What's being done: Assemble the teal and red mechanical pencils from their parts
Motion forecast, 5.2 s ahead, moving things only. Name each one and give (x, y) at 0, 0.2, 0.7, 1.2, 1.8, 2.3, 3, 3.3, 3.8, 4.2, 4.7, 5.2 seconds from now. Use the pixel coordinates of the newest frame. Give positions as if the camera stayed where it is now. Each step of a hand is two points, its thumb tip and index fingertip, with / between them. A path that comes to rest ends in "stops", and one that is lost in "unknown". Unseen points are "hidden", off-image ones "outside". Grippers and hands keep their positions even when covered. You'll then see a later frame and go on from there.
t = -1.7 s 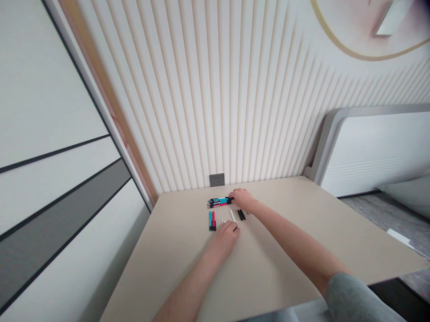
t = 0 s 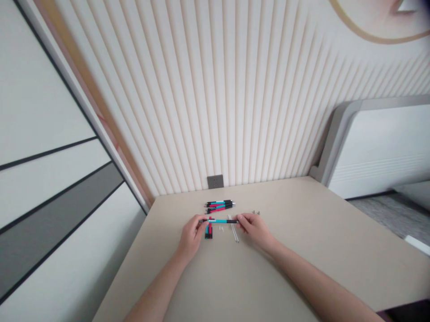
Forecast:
silver cone tip: hidden hidden hidden hidden hidden hidden hidden hidden (241, 212) (248, 208) (256, 203) (262, 210)
right hand: (237, 216)/(233, 223) (238, 216)/(235, 220) (241, 212)/(236, 219) (241, 212)/(241, 226) (243, 212)/(244, 224) (243, 210)/(241, 223) (240, 213)/(241, 228) (239, 216)/(238, 224) (242, 213)/(240, 209) (241, 214)/(238, 216) (257, 206)/(254, 206) (266, 212)/(262, 212)

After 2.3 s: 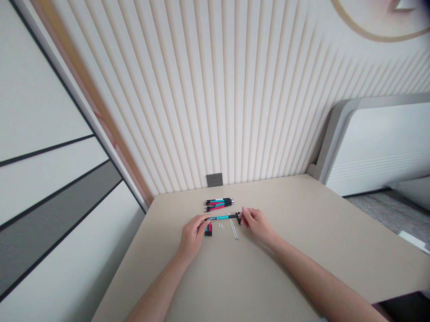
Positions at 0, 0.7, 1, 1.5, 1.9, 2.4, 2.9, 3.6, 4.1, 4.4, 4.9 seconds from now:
silver cone tip: hidden hidden hidden (241, 209) (248, 205) (255, 201) (261, 207) stops
right hand: (243, 208)/(240, 220) (240, 211)/(240, 225) (239, 214)/(238, 222) (241, 211)/(239, 206) (240, 211)/(237, 213) (257, 203)/(253, 203) (265, 210)/(261, 209) (263, 208)/(259, 201) (238, 221)/(240, 230) (239, 219)/(239, 225) (239, 220)/(237, 223)

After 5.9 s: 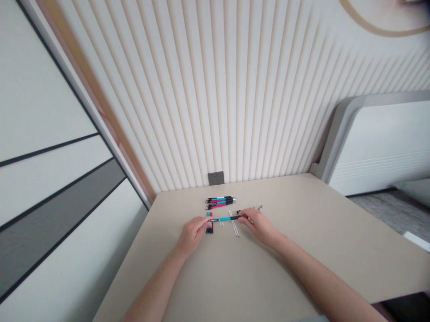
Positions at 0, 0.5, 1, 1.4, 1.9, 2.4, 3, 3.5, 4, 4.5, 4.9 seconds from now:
black pencil grip: hidden hidden hidden hidden hidden hidden (226, 223) (230, 220) (241, 210) (247, 207) (246, 212)
left hand: (208, 224)/(214, 220) (208, 224)/(214, 220) (208, 223)/(212, 219) (208, 222)/(212, 218) (207, 221)/(211, 217) (211, 224)/(213, 220) (217, 227)/(222, 222) (209, 223)/(217, 221) (205, 221)/(212, 219) stops
right hand: (241, 218)/(240, 221) (240, 218)/(238, 216) (240, 218)/(238, 215) (240, 217)/(236, 213) (241, 215)/(237, 214) (238, 218)/(233, 217) (233, 223)/(229, 222) (236, 221)/(232, 220) (245, 212)/(243, 209) (251, 207)/(248, 203) (250, 215)/(247, 213)

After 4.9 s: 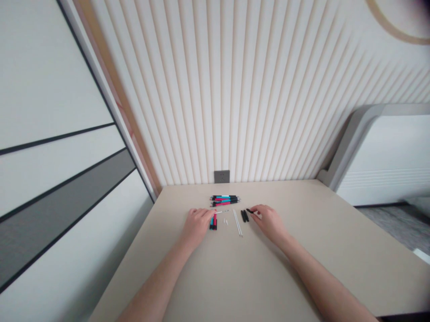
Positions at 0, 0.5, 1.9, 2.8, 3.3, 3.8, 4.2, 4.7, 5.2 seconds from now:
teal mechanical pencil: hidden hidden hidden hidden hidden (211, 212) (211, 214) (213, 213) (226, 214)
thin white refill tube: (221, 212) (222, 211) (227, 217) (228, 217) (231, 220) (236, 216) (236, 221) (236, 226) (236, 226)
left hand: (211, 216)/(216, 215) (211, 216)/(217, 215) (214, 220)/(219, 221) (215, 219)/(219, 221) (218, 225)/(223, 224) (210, 214)/(214, 210) (212, 216)/(216, 213) (216, 214)/(216, 212) (217, 214)/(216, 212)
right hand: (254, 215)/(251, 212) (255, 219)/(250, 218) (249, 214)/(247, 215) (258, 216)/(257, 219) (238, 224)/(235, 222) (245, 221)/(248, 227) (238, 231)/(242, 236) (230, 236)/(230, 232) (240, 221)/(238, 220)

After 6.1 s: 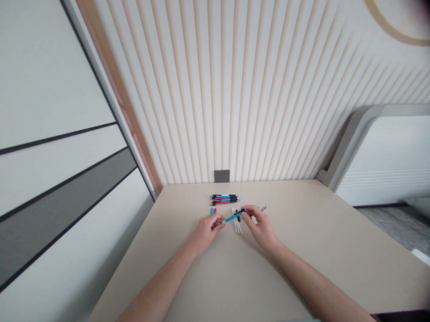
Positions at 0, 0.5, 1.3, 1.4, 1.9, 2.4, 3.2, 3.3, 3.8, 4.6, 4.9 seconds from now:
teal mechanical pencil: (233, 216) (237, 214) (236, 215) (237, 214) (227, 214) (196, 206) (206, 218) (206, 217) (206, 217) (210, 218) (210, 217)
teal mechanical pencil: (225, 199) (225, 199) (225, 199) (225, 199) (225, 199) (225, 199) (225, 199) (225, 199) (225, 199) (237, 200) (233, 206)
left hand: (225, 225)/(225, 222) (220, 220)/(222, 221) (222, 217)/(225, 214) (220, 214)/(223, 211) (225, 220)/(228, 213) (199, 212)/(201, 205) (209, 221)/(210, 218) (211, 223)/(211, 217) (212, 228)/(214, 218) stops
right hand: (244, 214)/(242, 211) (245, 213)/(242, 210) (243, 214)/(241, 211) (243, 215)/(241, 211) (231, 229)/(226, 225) (230, 233)/(224, 227) (241, 212)/(237, 210) (242, 203)/(238, 203) (239, 199)/(238, 200) (254, 208)/(251, 207) (251, 210)/(247, 210)

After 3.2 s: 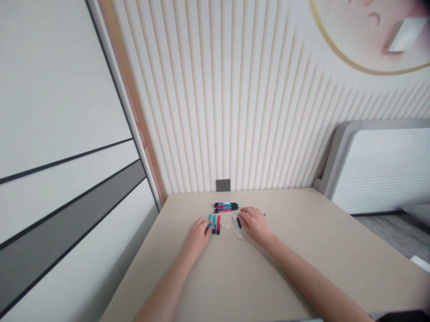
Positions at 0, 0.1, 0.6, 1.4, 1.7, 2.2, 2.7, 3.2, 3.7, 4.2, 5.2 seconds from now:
teal mechanical pencil: (226, 207) (226, 207) (227, 206) (238, 206) (235, 212) (227, 220) (226, 220) (226, 221) (225, 220) stops
silver cone tip: hidden hidden hidden hidden hidden hidden (243, 218) (243, 218) (242, 219) (242, 219) (265, 210)
right hand: (242, 217)/(238, 216) (243, 209)/(239, 209) (240, 206)/(240, 207) (254, 214)/(251, 213) (251, 215)/(248, 216) (245, 219)/(242, 220) (245, 217)/(246, 227) (244, 218)/(246, 230) (243, 220)/(240, 221) (244, 217)/(241, 222) (267, 212)/(264, 212)

